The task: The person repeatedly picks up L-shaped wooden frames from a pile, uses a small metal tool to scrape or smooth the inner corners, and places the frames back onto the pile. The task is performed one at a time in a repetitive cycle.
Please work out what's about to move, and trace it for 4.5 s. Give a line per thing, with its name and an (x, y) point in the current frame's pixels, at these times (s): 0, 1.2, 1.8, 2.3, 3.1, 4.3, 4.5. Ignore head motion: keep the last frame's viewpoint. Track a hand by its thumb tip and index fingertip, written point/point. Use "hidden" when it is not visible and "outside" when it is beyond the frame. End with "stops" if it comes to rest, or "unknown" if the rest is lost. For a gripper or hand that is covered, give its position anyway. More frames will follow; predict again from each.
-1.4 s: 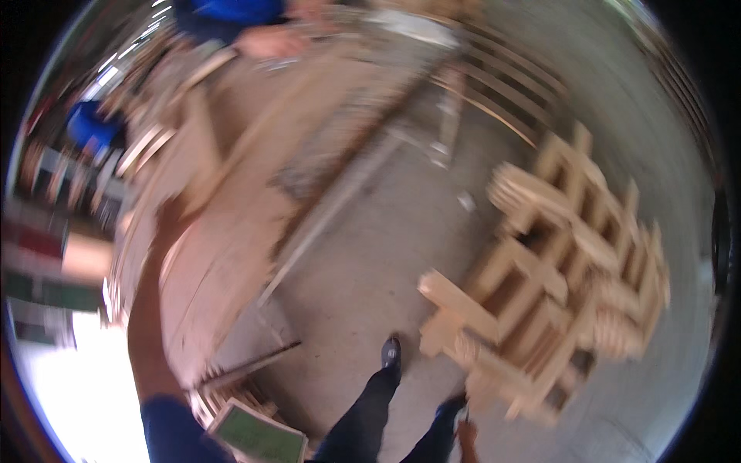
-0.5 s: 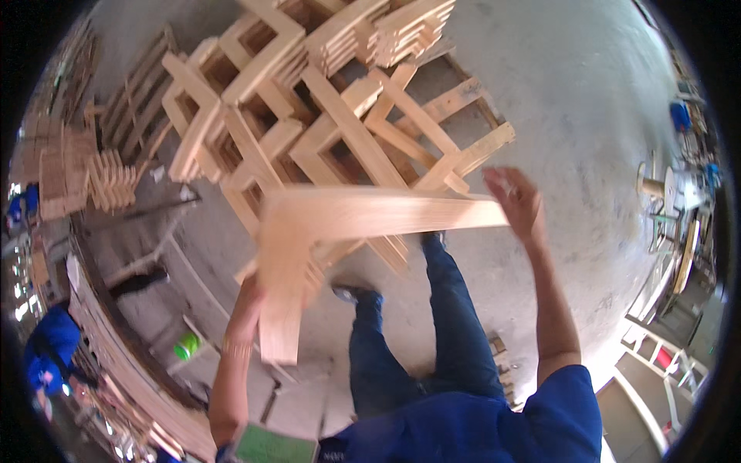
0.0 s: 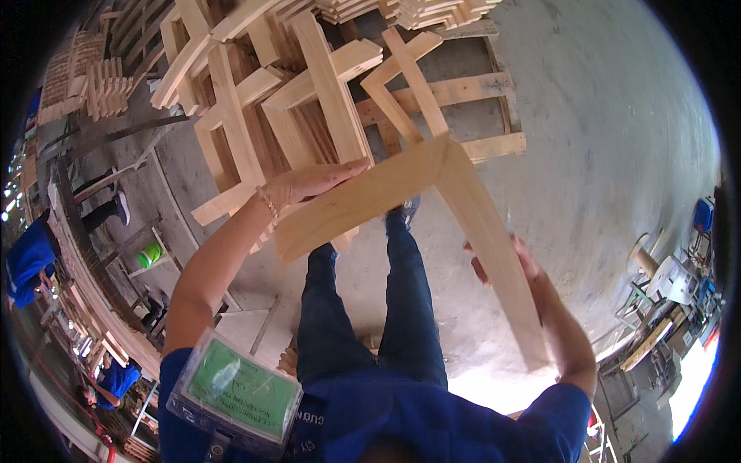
L-shaped wooden frame: (463, 191) (389, 108) (394, 119) (390, 120) (365, 146) hidden hidden
left hand: (370, 164)/(376, 186) (363, 287)/(367, 285) (357, 298)/(359, 298) (354, 297)/(355, 295) (264, 307)/(274, 309) (207, 397)/(206, 386) (193, 403)/(191, 393)
right hand: (517, 239)/(470, 244) (417, 153)/(439, 137) (437, 204)/(446, 179) (437, 202)/(444, 175) (431, 299)/(436, 310) (213, 262)/(224, 269) (150, 299)/(157, 300)

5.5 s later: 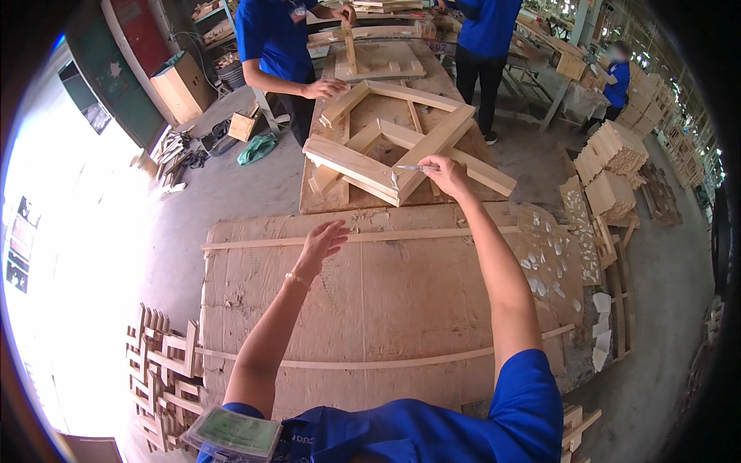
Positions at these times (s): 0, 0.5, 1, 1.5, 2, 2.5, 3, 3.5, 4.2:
small metal scraper: (417, 168) (406, 175) (409, 192) (536, 284) (560, 293) (552, 303) hidden hidden (366, 331)
L-shaped wooden frame: (425, 153) (419, 155) (420, 163) (412, 168) (416, 165) (419, 182) (427, 276) (423, 312) (379, 372)
left hand: (337, 221)/(345, 221) (362, 168)/(370, 178) (361, 168)/(367, 179) (355, 166)/(362, 173) (355, 164)/(363, 170) (354, 181)/(360, 180) (325, 287)/(348, 276) (303, 371)/(339, 347) (291, 405)/(324, 370)
right hand: (423, 168)/(421, 163) (416, 175)/(412, 174) (420, 191)/(414, 191) (540, 293)/(539, 288) (565, 302)/(565, 297) (530, 302)/(523, 301) (491, 266)/(481, 256) (495, 315)/(480, 318) (396, 342)/(380, 338)

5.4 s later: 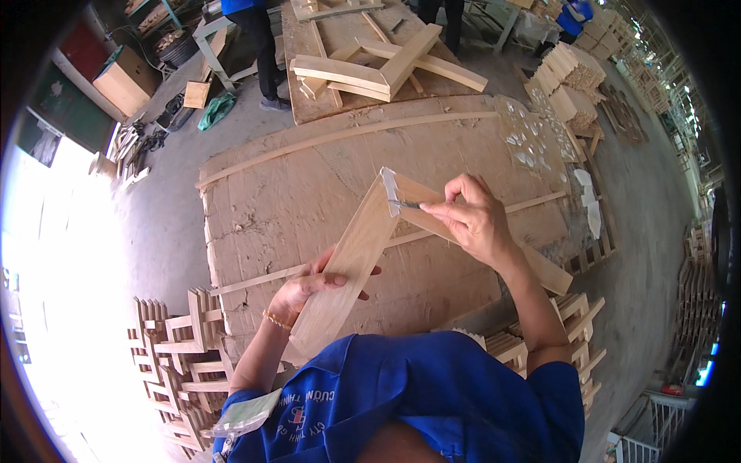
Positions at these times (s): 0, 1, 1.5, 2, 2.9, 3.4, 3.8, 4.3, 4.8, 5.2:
small metal scraper: (408, 205) (488, 461) outside outside outside outside outside outside (484, 440) (485, 436)
L-shaped wooden frame: (424, 210) (546, 430) outside outside outside outside outside outside (486, 456) (485, 452)
left hand: (342, 285)/(364, 246) (491, 423)/(497, 419) outside outside outside outside outside outside (441, 443)/(456, 440) (439, 438)/(455, 431)
right hand: (442, 214)/(430, 207) (481, 456)/(472, 453) outside outside outside outside outside outside (477, 440)/(480, 440) (478, 436)/(486, 435)

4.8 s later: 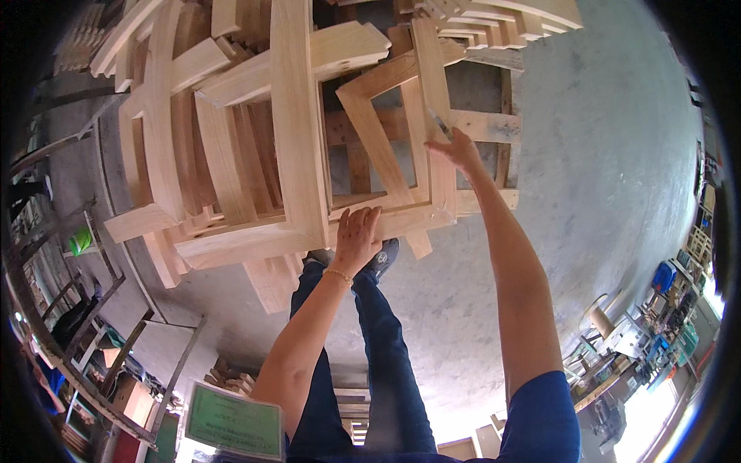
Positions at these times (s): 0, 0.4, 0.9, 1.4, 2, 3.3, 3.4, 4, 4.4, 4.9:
small metal scraper: (441, 125) (430, 121) (433, 123) (437, 345) (283, 405) hidden hidden hidden hidden hidden
L-shaped wooden frame: (441, 168) (432, 165) (427, 153) (421, 135) stops
left hand: (377, 239)/(379, 206) (374, 230)/(368, 193) (386, 237)/(377, 196) (279, 348)/(284, 344) unknown
right hand: (424, 145)/(443, 130) (414, 141)/(434, 114) (421, 137)/(444, 113) (425, 351)/(425, 362) (292, 421)/(287, 397) unknown

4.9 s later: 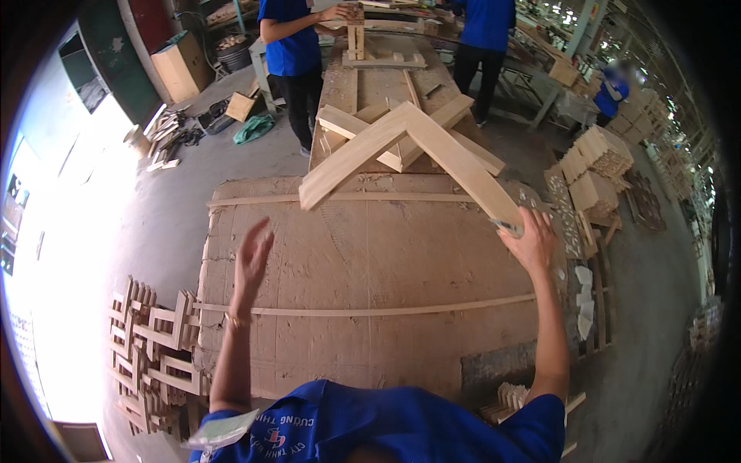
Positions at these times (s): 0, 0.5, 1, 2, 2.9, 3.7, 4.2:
small metal scraper: (505, 226) (548, 396) outside outside outside outside outside
L-shaped wooden frame: (443, 146) (480, 310) outside outside outside outside outside
left hand: (270, 235)/(266, 218) (337, 346)/(362, 335) outside outside outside outside outside
right hand: (506, 231)/(522, 209) (555, 402)/(591, 385) outside outside unknown

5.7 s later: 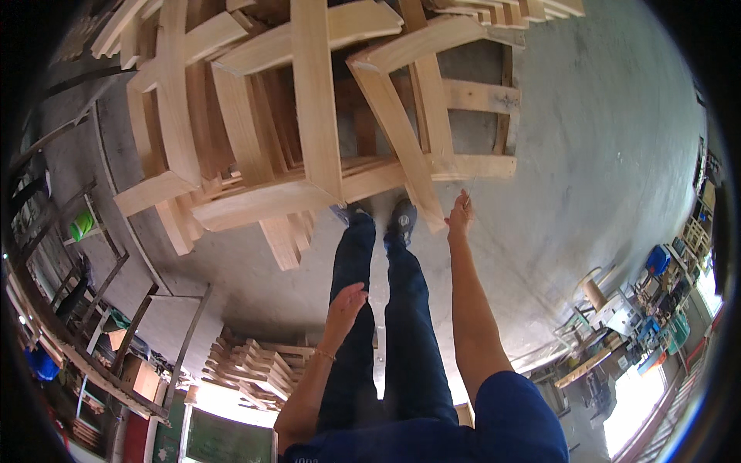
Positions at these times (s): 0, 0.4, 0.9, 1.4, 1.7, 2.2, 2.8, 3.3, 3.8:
small metal scraper: hidden (450, 212) (452, 215) (487, 252) (419, 262) (147, 286) hidden hidden (32, 334)
left hand: (362, 296)/(361, 284) (424, 204)/(390, 194) (432, 192)/(424, 197) (367, 263)/(367, 262) (286, 373)/(295, 374) (200, 412)/(205, 402) (123, 427)/(120, 416) (108, 412)/(109, 403) (73, 388)/(74, 379)
right hand: (454, 191)/(458, 187) (434, 208)/(422, 208) (434, 209)/(423, 209) (469, 260)/(468, 256) (443, 257)/(446, 255) (168, 309)/(178, 299) unknown

